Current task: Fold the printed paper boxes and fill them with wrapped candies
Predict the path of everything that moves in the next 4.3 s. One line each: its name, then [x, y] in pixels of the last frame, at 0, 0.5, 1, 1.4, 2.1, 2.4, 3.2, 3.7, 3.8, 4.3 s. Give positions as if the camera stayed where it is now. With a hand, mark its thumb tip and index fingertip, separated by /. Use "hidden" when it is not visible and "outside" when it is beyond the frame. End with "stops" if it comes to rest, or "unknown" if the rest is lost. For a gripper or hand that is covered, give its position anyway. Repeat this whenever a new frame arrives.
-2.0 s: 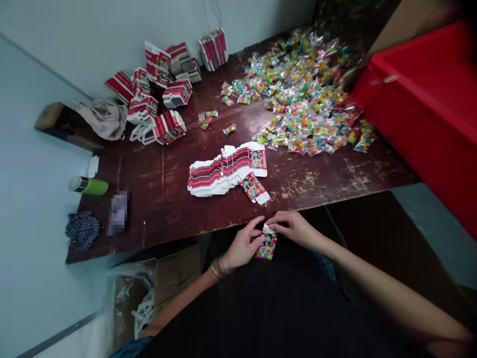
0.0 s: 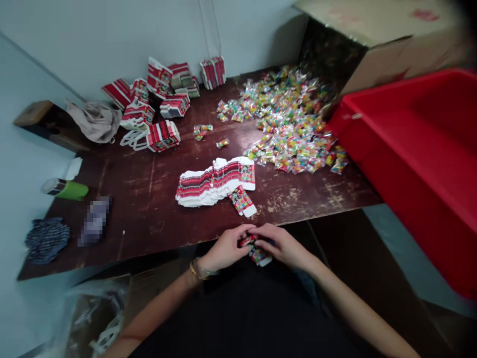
colorful printed paper box: [258, 251] [256, 215] [257, 224] [257, 225] [257, 232] [293, 231] hidden hidden hidden hidden
colorful printed paper box: [241, 200] [241, 200] [241, 200] [241, 200] [241, 200] [241, 200] [252, 232] [264, 245] [269, 245] [263, 257]
wrapped candy: hidden [292, 199] [267, 208] hidden hidden hidden hidden hidden hidden hidden
left hand: [254, 245]/[258, 228] [252, 224]/[246, 215] [264, 241]/[263, 219] [261, 229]/[267, 225] [259, 226]/[268, 223] [256, 221]/[260, 213] [259, 237]/[259, 233] [268, 244]/[258, 238] [265, 239]/[256, 229] [262, 253]/[266, 245]
right hand: [264, 233]/[257, 222] [289, 222]/[291, 205] [273, 205]/[273, 206] [273, 219]/[266, 213] [262, 222]/[254, 218] [299, 226]/[290, 220] [258, 226]/[254, 217] [264, 236]/[268, 240] [265, 234]/[267, 236] [270, 244]/[264, 240]

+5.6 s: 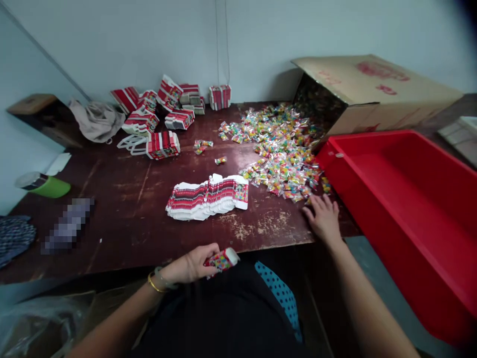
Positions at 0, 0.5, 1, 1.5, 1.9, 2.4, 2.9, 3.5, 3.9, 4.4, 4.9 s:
colorful printed paper box: [221, 261] [240, 245] [236, 253] [235, 254] [328, 295] hidden hidden hidden hidden hidden hidden
colorful printed paper box: hidden [240, 194] [240, 194] [240, 194] [240, 194] [237, 204] [224, 220] [225, 270] [234, 273] [233, 293] [235, 288]
colorful printed paper box: hidden hidden hidden hidden hidden hidden [239, 216] [227, 216] stops
wrapped candy: [307, 203] [246, 230] hidden hidden hidden hidden hidden hidden hidden hidden hidden
left hand: [220, 273]/[222, 263] [246, 259]/[248, 240] [238, 244]/[247, 247] [243, 256]/[250, 247] [242, 243]/[247, 237] [229, 226]/[238, 226] [231, 226]/[226, 215] [243, 285]/[245, 276] [241, 263]/[236, 244] [236, 273]/[238, 250] [237, 283]/[240, 249]
right hand: [303, 209]/[308, 197] [252, 234]/[249, 233] [243, 244]/[239, 236] [242, 249]/[235, 241] [278, 246]/[272, 237] [246, 222]/[241, 220] [243, 209]/[247, 207] [245, 262]/[238, 257] [248, 253]/[249, 255] [237, 272]/[228, 276] [251, 264]/[243, 257]

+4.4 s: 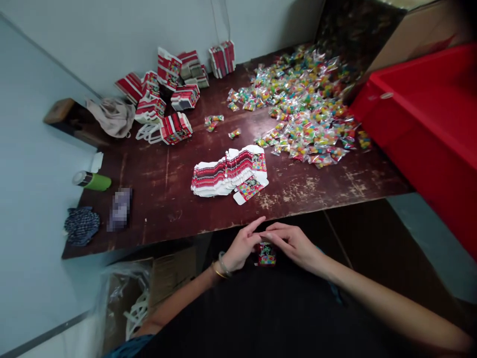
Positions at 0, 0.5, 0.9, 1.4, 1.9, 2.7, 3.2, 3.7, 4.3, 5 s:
colorful printed paper box: [266, 253] [267, 249] [254, 238] [265, 213] [264, 219] [266, 215] [280, 230] [275, 228] [371, 261] hidden
colorful printed paper box: [250, 188] [250, 188] [250, 188] [250, 188] [250, 188] [250, 188] [250, 188] [250, 188] [251, 188] [268, 229]
wrapped candy: hidden hidden [356, 153] [279, 199] hidden hidden hidden hidden hidden hidden
left hand: [265, 237]/[264, 218] [268, 245]/[267, 216] [250, 243]/[245, 236] [275, 227]/[273, 214] [260, 206]/[273, 219] [269, 212]/[277, 209] [288, 228]/[292, 226] [284, 230]/[288, 228] [248, 192]/[244, 188] [279, 238]/[282, 231]
right hand: [267, 235]/[259, 240] [280, 229]/[270, 223] [342, 171]/[350, 156] [285, 201]/[286, 198] [278, 207]/[273, 203] [274, 209]/[263, 206] [286, 218]/[279, 212] [285, 224]/[279, 217] [326, 219]/[320, 212] [267, 224]/[268, 221]

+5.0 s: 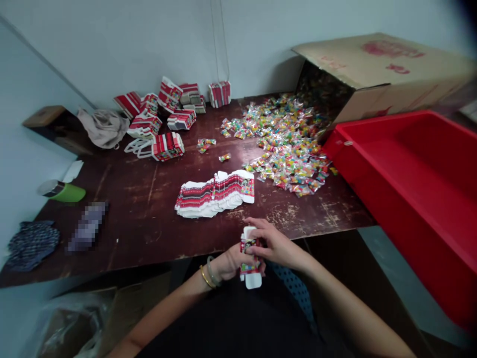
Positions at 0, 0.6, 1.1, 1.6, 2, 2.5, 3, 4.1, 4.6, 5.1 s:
colorful printed paper box: [250, 258] [256, 265] [250, 280] [247, 278] [231, 274] [244, 237] [242, 239] [248, 243] [253, 246] [244, 250]
wrapped candy: [334, 171] [334, 171] [334, 171] [334, 171] [330, 168] [317, 202] [265, 251] hidden hidden hidden
left hand: [260, 268]/[264, 261] [258, 259]/[249, 242] [253, 265]/[256, 247] [254, 275]/[255, 248] [222, 280]/[235, 269] [249, 247]/[249, 234] [246, 232]/[250, 232] [246, 230]/[259, 245] [255, 248]/[262, 250] [250, 248]/[256, 238]
right hand: [249, 253]/[251, 249] [265, 250]/[262, 244] [254, 265]/[250, 268] [254, 280]/[242, 270] [327, 171]/[325, 165] [310, 213]/[310, 201] [267, 252]/[260, 244] [262, 236]/[255, 229] [253, 245]/[248, 235] [251, 239]/[243, 235]

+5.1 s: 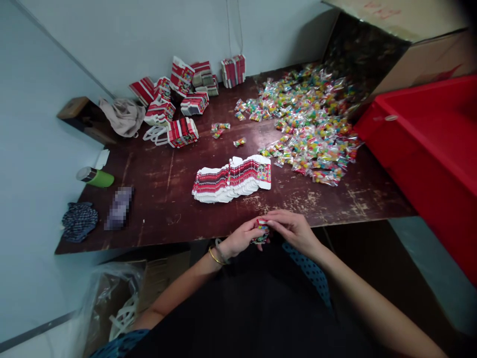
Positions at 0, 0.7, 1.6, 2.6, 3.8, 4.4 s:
colorful printed paper box: [264, 173] [262, 170] [262, 243] [274, 260] [264, 222] [256, 229]
wrapped candy: hidden hidden hidden hidden [289, 193] [286, 232]
left hand: [267, 232]/[273, 223] [263, 222]/[268, 218] [275, 247]/[272, 245] [264, 244]/[265, 228] [269, 228]/[269, 217] [260, 222]/[264, 219]
right hand: [268, 224]/[260, 219] [265, 187]/[262, 178] [269, 237]/[270, 239] [267, 242]/[261, 247] [289, 212]/[288, 196] [286, 231]/[276, 226]

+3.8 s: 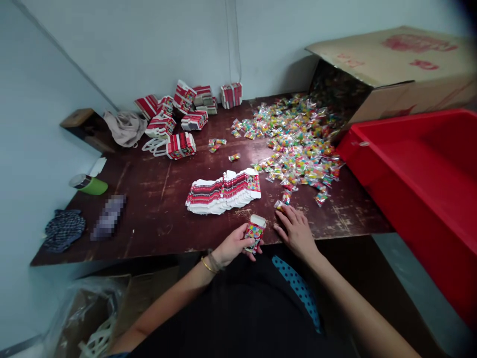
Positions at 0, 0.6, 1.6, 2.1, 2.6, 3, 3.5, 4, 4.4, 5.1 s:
colorful printed paper box: [253, 235] [246, 241] [250, 246] [250, 243] [254, 248] hidden hidden hidden hidden hidden
colorful printed paper box: [253, 183] [253, 183] [253, 183] [253, 183] [253, 183] [253, 183] [253, 183] [240, 195] [242, 242] [255, 264]
wrapped candy: [279, 207] [275, 246] hidden hidden hidden hidden hidden hidden hidden hidden
left hand: [259, 240]/[259, 230] [251, 235]/[255, 232] [252, 237]/[263, 239] [257, 244]/[261, 240] [263, 244]/[272, 239] [261, 231]/[265, 229] [247, 224]/[255, 225] [240, 218]/[250, 217] [260, 244]/[257, 245] [259, 265]/[257, 247]
right hand: [279, 225]/[278, 210] [275, 245]/[266, 240] [267, 236]/[259, 223] [258, 242]/[250, 236] [267, 242]/[259, 232] [281, 219]/[275, 211] [262, 197]/[256, 197] [255, 211]/[248, 208] [245, 235]/[245, 232] [265, 246]/[268, 255]

